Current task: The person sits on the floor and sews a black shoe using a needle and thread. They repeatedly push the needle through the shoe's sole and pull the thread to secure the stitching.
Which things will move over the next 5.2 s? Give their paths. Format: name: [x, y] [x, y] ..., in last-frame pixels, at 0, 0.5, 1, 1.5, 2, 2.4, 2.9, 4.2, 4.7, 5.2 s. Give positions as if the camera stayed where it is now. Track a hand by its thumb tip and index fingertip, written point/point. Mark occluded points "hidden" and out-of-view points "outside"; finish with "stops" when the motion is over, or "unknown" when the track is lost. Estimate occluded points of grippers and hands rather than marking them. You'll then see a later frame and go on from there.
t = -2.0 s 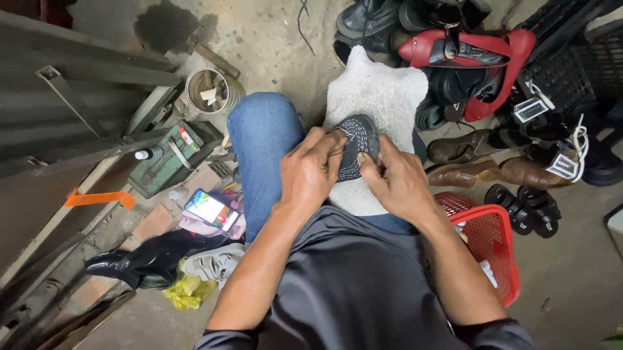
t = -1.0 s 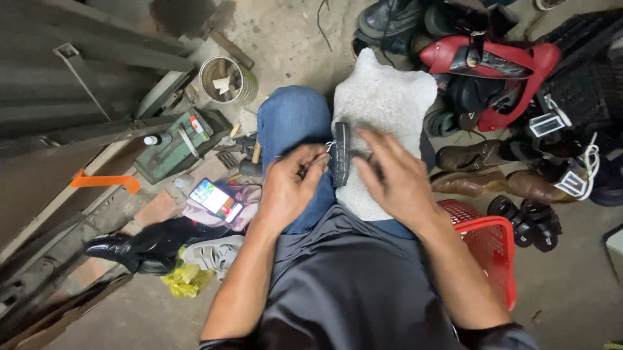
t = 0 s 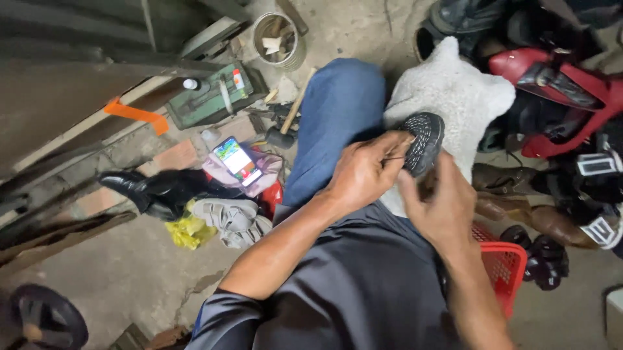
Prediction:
black shoe sole with white stitching: [421, 146] [441, 160] [441, 162] [433, 159] [417, 158] [377, 184] [401, 169] [393, 131] [389, 136] [390, 135]
sewing awl needle: [392, 158] [455, 149] [475, 149] [452, 145] [415, 157] [385, 167] hidden [386, 107] [346, 118] [367, 118]
white thread: hidden hidden hidden hidden hidden [508, 274] [452, 194] [418, 109] [419, 113] [389, 104]
left hand: [403, 144]/[411, 132] [436, 172]/[458, 146] [443, 168]/[465, 162] [415, 161]/[450, 152] [394, 144]/[419, 151] [350, 185]/[370, 176] [382, 160]/[390, 147] [391, 116]/[381, 112] [357, 128]/[334, 125] [373, 121]/[379, 112]
right hand: [396, 174]/[426, 160] [474, 163]/[472, 161] [470, 166]/[467, 163] [451, 166]/[463, 180] [417, 174]/[439, 156] [403, 189]/[412, 151] [474, 214]/[470, 210] [423, 121]/[427, 88] [463, 127]/[469, 141] [390, 144]/[422, 98]

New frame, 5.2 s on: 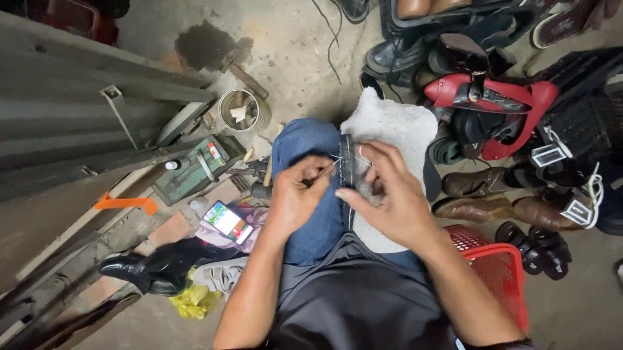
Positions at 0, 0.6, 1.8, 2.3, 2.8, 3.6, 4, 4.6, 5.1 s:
black shoe sole with white stitching: [348, 180] [359, 179] [354, 183] [363, 180] [386, 189] [383, 197] [382, 197] [360, 201] [346, 201]
sewing awl needle: [323, 171] [341, 168] [333, 193] [345, 193] [370, 182] [390, 176] [385, 175] [354, 173] [331, 172]
white thread: [337, 157] [345, 150] [409, 191] [386, 189] hidden hidden hidden hidden [356, 168]
left hand: [329, 172]/[332, 164] [347, 163]/[345, 159] [343, 178]/[348, 171] [352, 171]/[359, 168] [354, 197]/[369, 180] [361, 193]/[386, 183] [359, 192]/[383, 182] [338, 181]/[353, 179] [324, 176]/[324, 177]
right hand: [344, 192]/[360, 149] [369, 177]/[383, 184] [427, 176]/[409, 185] [364, 197]/[376, 181] [416, 177]/[416, 184] [407, 191]/[410, 192] [409, 190]/[407, 186] [358, 194]/[369, 179] [363, 175]/[366, 167]

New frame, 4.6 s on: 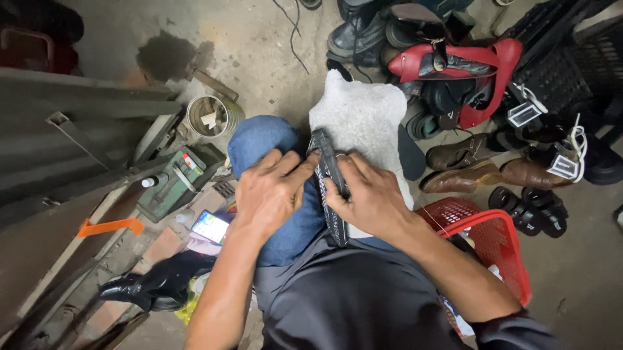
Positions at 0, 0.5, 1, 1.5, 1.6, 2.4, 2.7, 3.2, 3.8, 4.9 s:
black shoe sole with white stitching: [330, 187] [317, 189] [321, 191] [327, 192] [327, 193] [322, 189] [324, 189] [335, 189] [323, 190] [323, 190]
sewing awl needle: [315, 159] [294, 161] [300, 161] [293, 161] [286, 165] [277, 181] [284, 197] [311, 162] [274, 175] [295, 199]
white thread: hidden [316, 154] [317, 151] [301, 158] [299, 159] [294, 160] [305, 174] [316, 156] [295, 164] [353, 158]
left hand: [300, 170]/[318, 166] [287, 167]/[288, 168] [295, 163]/[298, 167] [303, 165]/[281, 180] [297, 168]/[268, 186] [296, 174]/[280, 147] [304, 186]/[308, 195] [315, 159]/[314, 166] [283, 171]/[285, 173] [303, 199]/[305, 208]
right hand: [324, 180]/[334, 163] [325, 160]/[326, 152] [325, 156]/[314, 151] [331, 160]/[304, 136] [328, 159]/[304, 138] [312, 185]/[320, 141] [318, 177]/[323, 141] [335, 183]/[341, 146] [397, 145]/[394, 142] [348, 187]/[341, 139]

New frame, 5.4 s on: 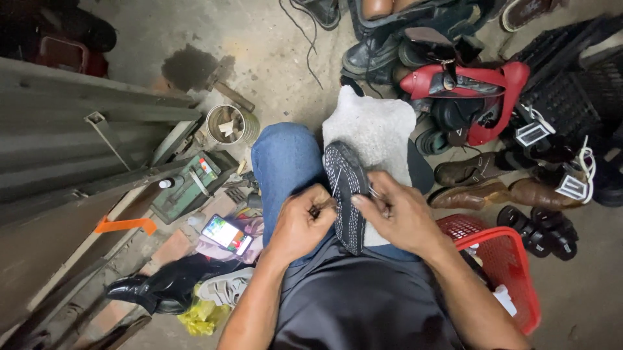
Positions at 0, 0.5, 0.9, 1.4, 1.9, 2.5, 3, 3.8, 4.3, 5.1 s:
black shoe sole with white stitching: [348, 196] [367, 200] [369, 201] [364, 201] [344, 199] [333, 206] [336, 207] [338, 207] [337, 206] [349, 213]
sewing awl needle: [321, 209] [347, 181] [357, 180] [350, 178] [330, 173] [311, 169] [294, 178] [268, 192] [298, 183] [318, 174]
white thread: [376, 192] hidden hidden hidden hidden [329, 165] [330, 167] [300, 175] [315, 171] [321, 162]
left hand: [326, 204]/[326, 215] [331, 210]/[343, 184] [331, 206]/[352, 190] [321, 207]/[345, 191] [308, 182]/[327, 179] [304, 176]/[306, 181] [313, 177]/[315, 178] [295, 195]/[266, 209] [307, 189]/[300, 183] [326, 179]/[322, 181]
right hand: [358, 199]/[365, 181] [374, 190]/[381, 193] [379, 194]/[388, 194] [364, 198]/[384, 206] [332, 195]/[342, 189] [340, 183]/[339, 184] [334, 168]/[327, 163] [345, 175]/[322, 154] [333, 207]/[345, 157] [356, 191]/[356, 163]

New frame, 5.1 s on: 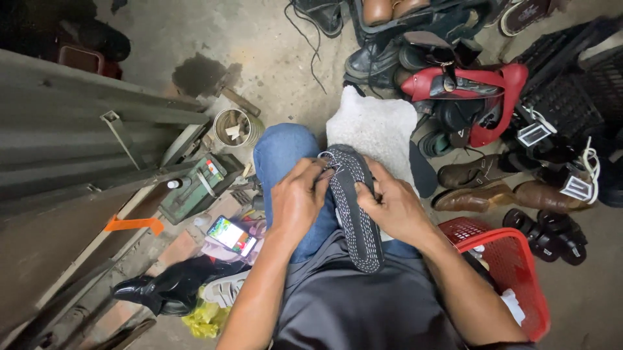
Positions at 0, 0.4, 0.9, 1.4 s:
sewing awl needle: [323, 169] [305, 190] [301, 195] [323, 198]
white thread: [326, 157] [322, 177] [376, 170] [373, 163]
left hand: [331, 174]/[326, 176] [314, 191]/[312, 187] [310, 194]/[312, 190] [329, 198]/[337, 184]
right hand: [360, 186]/[360, 159] [345, 190]/[352, 165] [422, 171]/[431, 159] [374, 171]/[376, 174]

